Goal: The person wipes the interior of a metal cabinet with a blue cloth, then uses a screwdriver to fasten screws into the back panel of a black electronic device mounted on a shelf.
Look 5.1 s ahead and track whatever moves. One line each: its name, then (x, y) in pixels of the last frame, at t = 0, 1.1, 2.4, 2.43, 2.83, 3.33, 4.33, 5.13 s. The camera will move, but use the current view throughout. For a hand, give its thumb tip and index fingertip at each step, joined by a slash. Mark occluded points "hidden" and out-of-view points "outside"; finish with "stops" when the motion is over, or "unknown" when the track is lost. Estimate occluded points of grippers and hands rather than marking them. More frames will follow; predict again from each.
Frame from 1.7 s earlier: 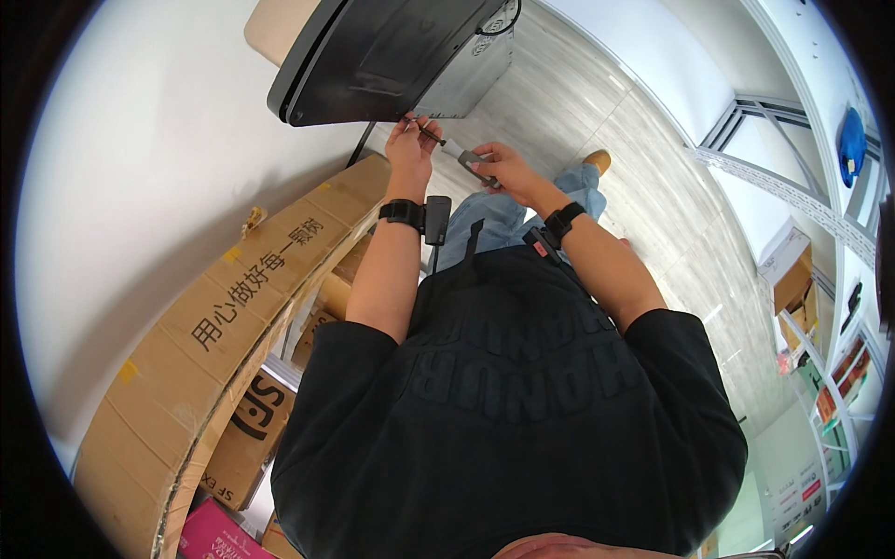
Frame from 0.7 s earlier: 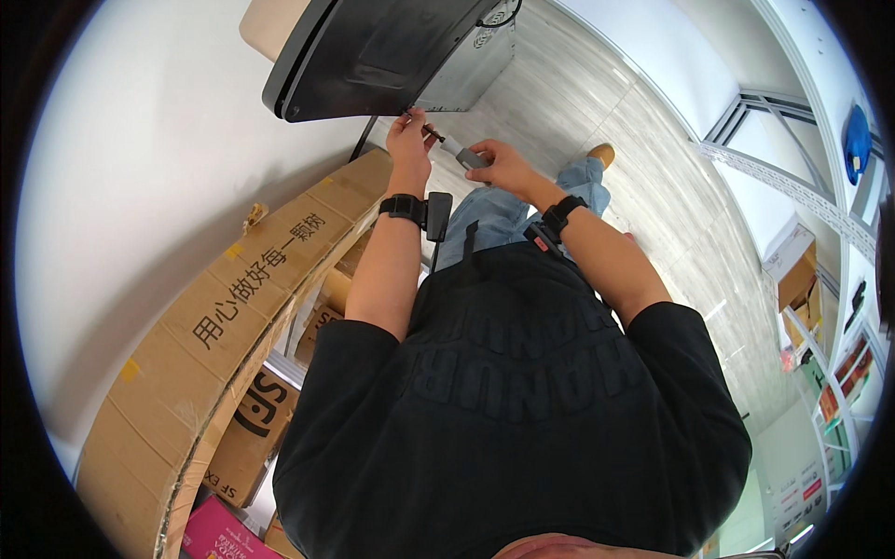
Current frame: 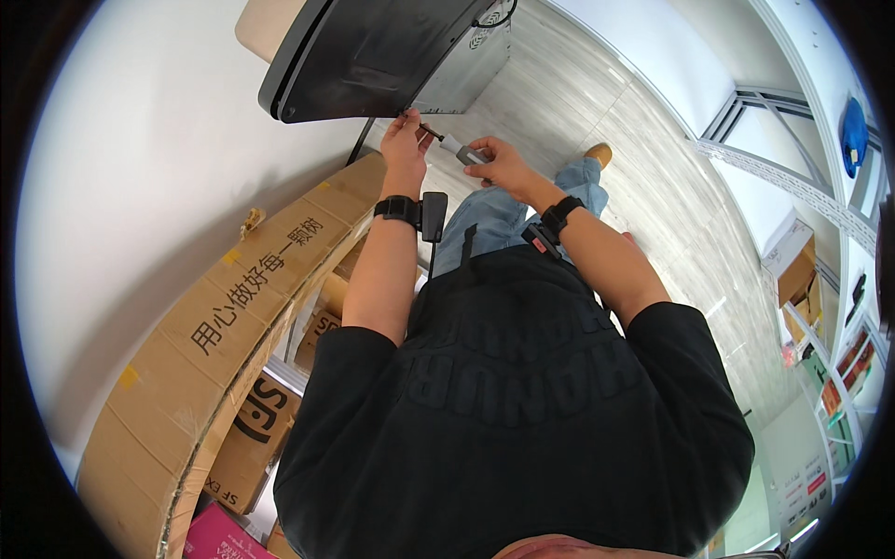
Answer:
gray-handled screwdriver: (452, 145) (461, 150) (763, 123) (764, 118) (782, 76) (777, 69) (613, 88) (555, 43)
left hand: (414, 113)/(411, 114) (409, 118)/(413, 113) (758, 40)/(755, 41) (759, 37)/(757, 40) outside outside (566, 50)/(568, 46) (521, 17)/(517, 6)
right hand: (464, 168)/(467, 150) (479, 170)/(478, 155) (775, 150)/(765, 134) (776, 146)/(767, 130) (796, 107)/(784, 93) (792, 99)/(780, 86) (640, 98)/(627, 92) (579, 61)/(564, 44)

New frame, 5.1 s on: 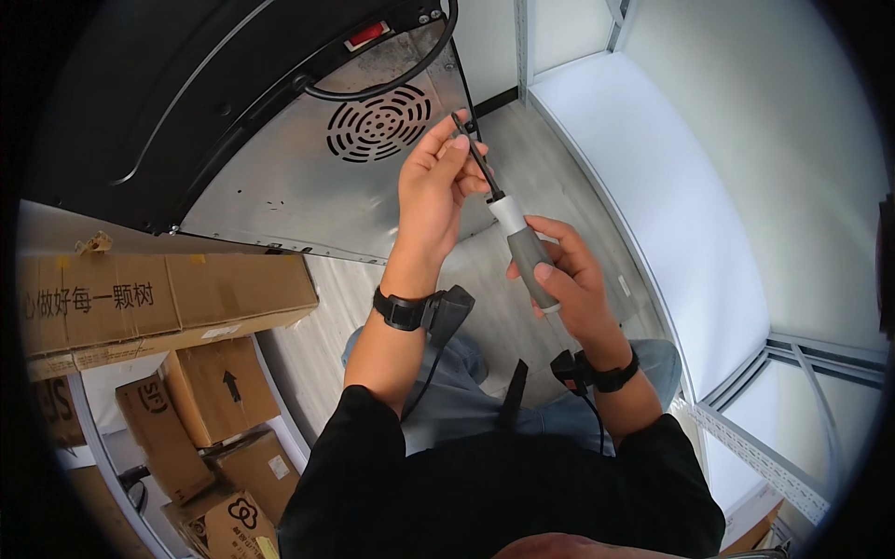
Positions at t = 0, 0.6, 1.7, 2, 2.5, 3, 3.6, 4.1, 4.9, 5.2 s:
gray-handled screwdriver: (505, 212) (512, 181) (502, 184) (502, 182) (499, 185) (502, 183) (502, 182) (500, 185) (623, 268) (684, 296)
small metal screw: (442, 67) (442, 67) (451, 68) (454, 66) (453, 66) (454, 64) (456, 66) (452, 67) (635, 191) hidden
left hand: (458, 136)/(468, 116) (461, 93)/(473, 74) (481, 108)/(476, 88) (485, 110)/(478, 91) (478, 111)/(477, 90) (486, 112)/(476, 88) (485, 110)/(477, 90) (479, 112)/(471, 89) (617, 177)/(625, 181) (696, 222)/(698, 228)
right hand: (538, 266)/(526, 220) (550, 246)/(532, 198) (532, 241)/(510, 195) (504, 246)/(513, 197) (529, 229)/(502, 206) (508, 234)/(503, 200) (501, 235)/(501, 199) (513, 231)/(504, 201) (635, 298)/(618, 280) (686, 318)/(674, 308)

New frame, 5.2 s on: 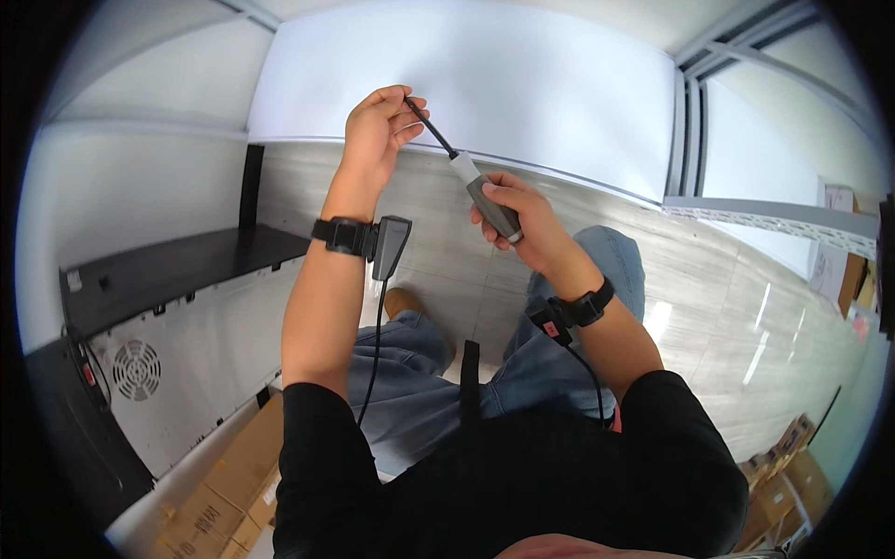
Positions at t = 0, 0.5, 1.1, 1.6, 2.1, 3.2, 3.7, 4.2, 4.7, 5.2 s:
gray-handled screwdriver: (463, 166) (540, 156) (541, 157) (533, 153) (336, 243) (212, 325) (208, 327) (225, 316) (235, 306) (221, 318)
small metal screw: hidden hidden hidden hidden hidden (156, 295) (156, 295) (162, 281) (166, 275) (158, 286)
left hand: (395, 92)/(408, 92) (487, 60)/(490, 63) (511, 43)/(511, 43) (490, 56)/(487, 52) (248, 207)/(265, 186) (160, 302)/(165, 279) (160, 303)/(167, 280) (173, 291)/(174, 275) (170, 291)/(173, 278) (165, 292)/(171, 280)
right hand: (488, 185)/(474, 186) (555, 173)/(545, 175) (547, 174)/(542, 174) (542, 170)/(537, 171) (374, 258)/(358, 247) (236, 340)/(231, 322) (232, 353)/(228, 320) (250, 351)/(243, 311) (262, 348)/(255, 304) (245, 348)/(245, 325)

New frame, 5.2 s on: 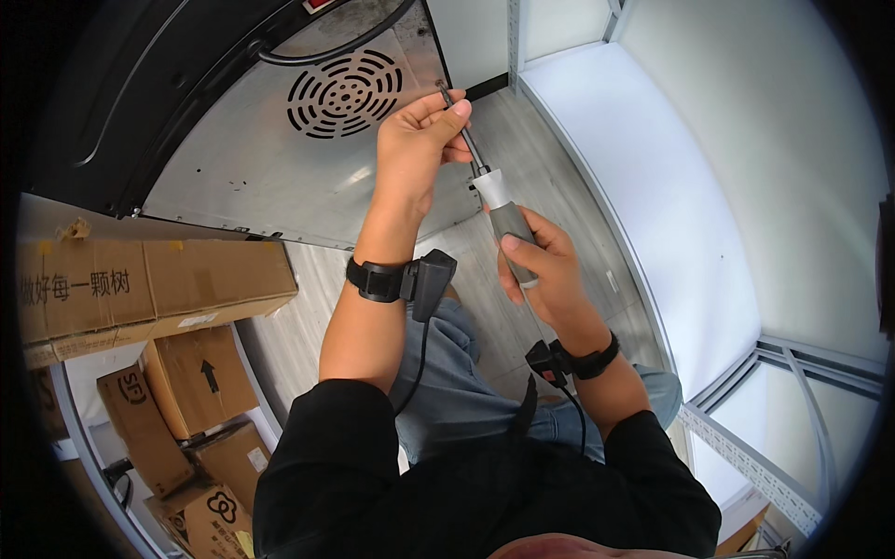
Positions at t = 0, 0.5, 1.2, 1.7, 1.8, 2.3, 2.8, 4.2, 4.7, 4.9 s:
right hand: (505, 238)/(491, 212) (502, 238)/(510, 194) (491, 237)/(493, 199) (483, 237)/(485, 200) (497, 230)/(481, 201) (478, 234)/(495, 198) (501, 225)/(487, 203) (493, 239)/(485, 204) (500, 235)/(477, 210) (494, 235)/(484, 206)

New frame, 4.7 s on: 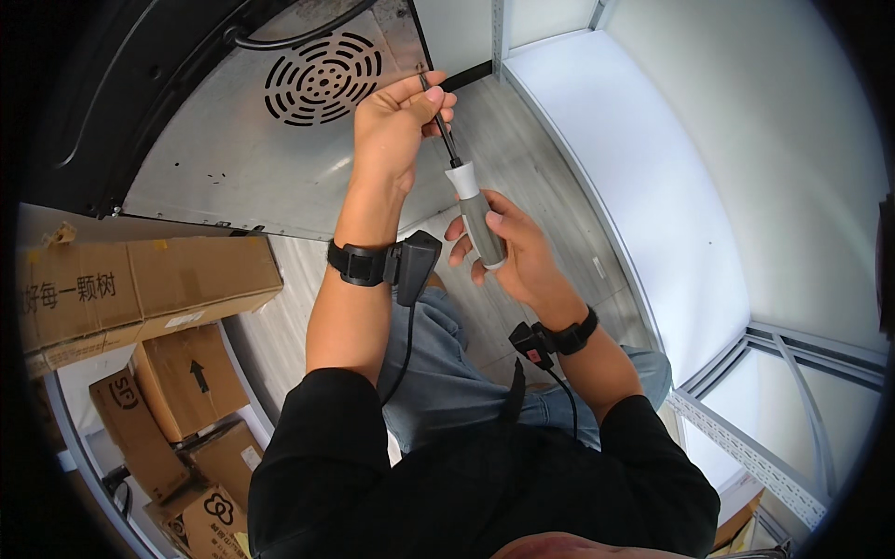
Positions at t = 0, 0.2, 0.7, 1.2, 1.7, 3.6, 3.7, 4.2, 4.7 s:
gray-handled screwdriver: (463, 179) (462, 179) (468, 180) (528, 200) (627, 245) (604, 251) (599, 253) (570, 239) (564, 230)
small metal screw: (420, 68) (422, 69) hidden hidden hidden (714, 275) stops
left hand: (438, 88)/(443, 78) (432, 81)/(444, 77) (420, 70)/(445, 80) (479, 91)/(493, 88) (642, 159)/(643, 162) (586, 174)/(597, 172) (573, 167)/(584, 164) (546, 148)/(562, 140) (539, 145)/(554, 141)
right hand: (485, 220)/(461, 196) (478, 220)/(468, 192) (469, 228)/(476, 192) (545, 242)/(538, 209) (630, 277)/(622, 261) (624, 293)/(614, 263) (615, 288)/(604, 256) (591, 277)/(576, 247) (587, 266)/(571, 241)

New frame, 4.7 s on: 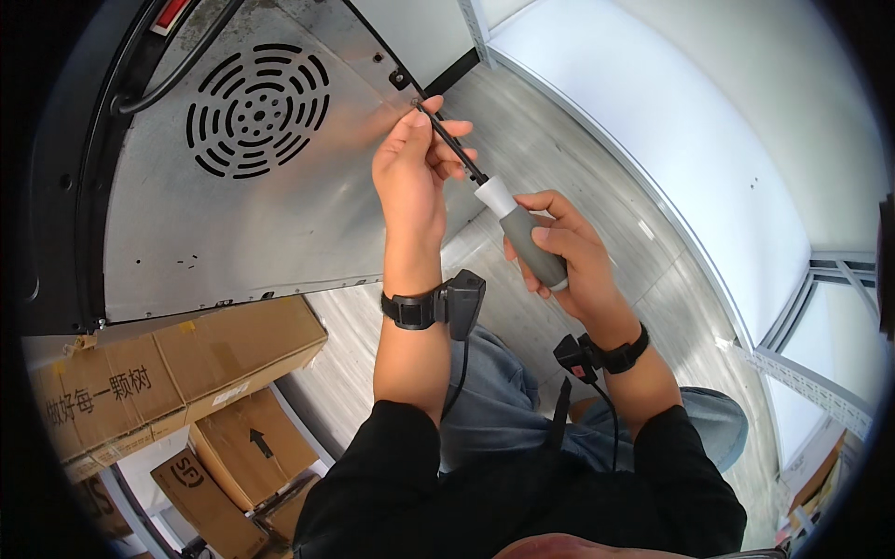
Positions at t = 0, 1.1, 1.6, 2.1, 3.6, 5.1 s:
gray-handled screwdriver: (494, 194) (494, 190) (487, 196) (487, 197) (488, 195) (669, 240)
left hand: (417, 115)/(442, 103) (451, 113)/(444, 106) (443, 118)/(440, 106) (447, 120)/(439, 107) (447, 124)/(441, 107) (662, 143)/(663, 146)
right hand: (539, 226)/(514, 204) (510, 243)/(522, 195) (505, 247)/(510, 202) (531, 239)/(503, 210) (523, 227)/(504, 206) (670, 258)/(662, 254)

